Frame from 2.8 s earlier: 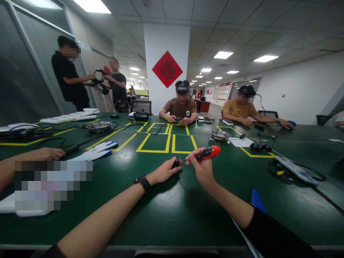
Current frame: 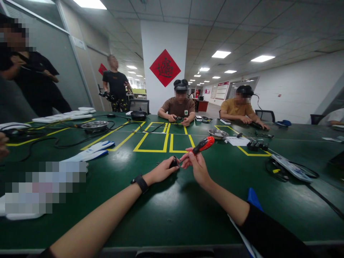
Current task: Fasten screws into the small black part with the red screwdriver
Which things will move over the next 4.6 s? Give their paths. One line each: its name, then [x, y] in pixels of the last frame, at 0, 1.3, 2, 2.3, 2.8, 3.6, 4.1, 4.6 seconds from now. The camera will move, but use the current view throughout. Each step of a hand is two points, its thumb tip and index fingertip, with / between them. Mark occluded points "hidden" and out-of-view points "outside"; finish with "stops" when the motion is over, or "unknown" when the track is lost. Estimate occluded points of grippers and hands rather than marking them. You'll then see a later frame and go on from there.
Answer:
red and black screwdriver: [200, 148] [198, 150] [197, 147] [199, 153] [215, 160] [214, 162] [208, 161] [206, 161]
small black part: [174, 163] [174, 163] [174, 163] [174, 163] [173, 164] [162, 147] [128, 144] [120, 145]
left hand: [179, 167]/[180, 165] [179, 168]/[180, 165] [179, 168]/[181, 165] [178, 168]/[180, 165] [178, 172]/[178, 156] [167, 150]/[167, 149] [131, 149]/[125, 148] [117, 145]/[117, 146]
right hand: [191, 154]/[188, 151] [186, 157]/[187, 150] [190, 153]/[189, 147] [185, 157]/[187, 156] [201, 152]/[201, 156] [201, 153]/[201, 156] [195, 154]/[196, 157] [193, 155]/[194, 159]

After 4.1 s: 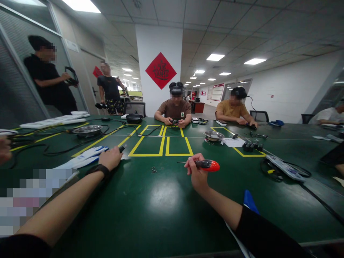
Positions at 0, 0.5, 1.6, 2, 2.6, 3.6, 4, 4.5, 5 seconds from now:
red and black screwdriver: [203, 165] [198, 164] [199, 162] [203, 158] [197, 161] [183, 164] [189, 162] [193, 159] [186, 166]
small black part: [121, 149] [114, 150] [126, 143] [176, 166] [179, 177] stops
left hand: [125, 154]/[119, 153] [110, 150]/[110, 151] [126, 144]/[126, 143] [179, 167]/[178, 165] [162, 158]/[162, 156] [158, 165]/[160, 160] [158, 165]/[161, 160] [165, 162]/[165, 166] [166, 166]/[165, 166]
right hand: [190, 158]/[191, 161] [188, 159]/[189, 163] [188, 159]/[189, 162] [194, 154]/[193, 158] [191, 155]/[191, 158] [182, 159]/[180, 162] [189, 155]/[186, 160] [193, 154]/[191, 159] [185, 166]/[181, 160]

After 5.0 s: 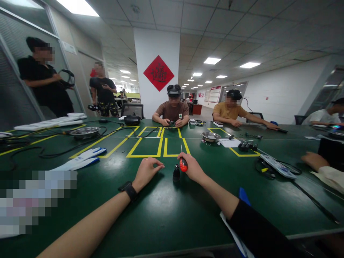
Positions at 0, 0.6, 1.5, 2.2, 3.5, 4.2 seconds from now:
red and black screwdriver: [183, 164] [182, 172] [177, 168] stops
small black part: [176, 174] [176, 174] [176, 174] [176, 174] [171, 171] [168, 172]
left hand: [164, 166]/[163, 166] [168, 170]/[168, 170] [168, 170]/[170, 174] [169, 172]/[169, 178] [176, 179]/[176, 170] [175, 179]/[171, 174]
right hand: [182, 165]/[178, 159] [185, 172]/[178, 170] [173, 169]/[173, 168] [172, 171]/[171, 171] [182, 158]/[181, 159] [172, 174]/[173, 173]

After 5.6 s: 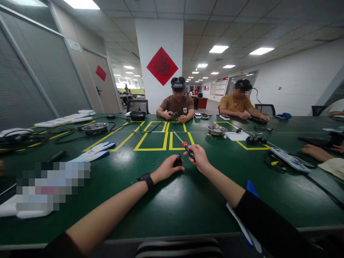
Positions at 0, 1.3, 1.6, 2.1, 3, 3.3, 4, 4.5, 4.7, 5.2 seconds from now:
red and black screwdriver: [188, 149] [200, 141] [201, 140] [196, 145] [196, 145] [196, 141] [202, 139] [201, 136] [199, 135] [196, 141]
right hand: [189, 150]/[190, 149] [196, 141]/[194, 141] [194, 146]/[192, 145] [191, 150]/[189, 147] [190, 151]/[188, 147] [189, 148]/[189, 142] [189, 147]/[195, 143] [195, 145]/[193, 139] [193, 145]/[191, 141] [188, 151]/[190, 147]

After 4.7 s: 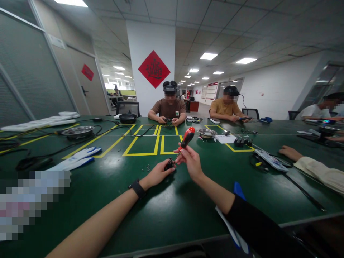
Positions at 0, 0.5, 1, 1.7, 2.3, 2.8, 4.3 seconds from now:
red and black screwdriver: [185, 141] [183, 147] [183, 149] [184, 147] [183, 146] [184, 146] [190, 146]
right hand: [183, 150]/[180, 146] [177, 156]/[180, 152] [177, 157]/[179, 153] [175, 158]/[181, 153] [178, 154]/[179, 149] [174, 157]/[180, 147] [178, 152]/[182, 149]

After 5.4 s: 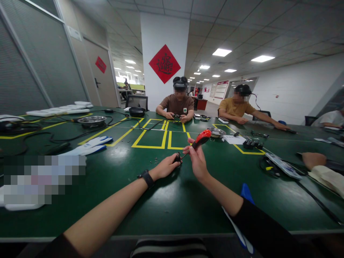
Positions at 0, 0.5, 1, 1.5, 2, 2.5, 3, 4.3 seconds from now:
red and black screwdriver: hidden [206, 147] [197, 141] [199, 141] [197, 145] [197, 145] [198, 145] [197, 139]

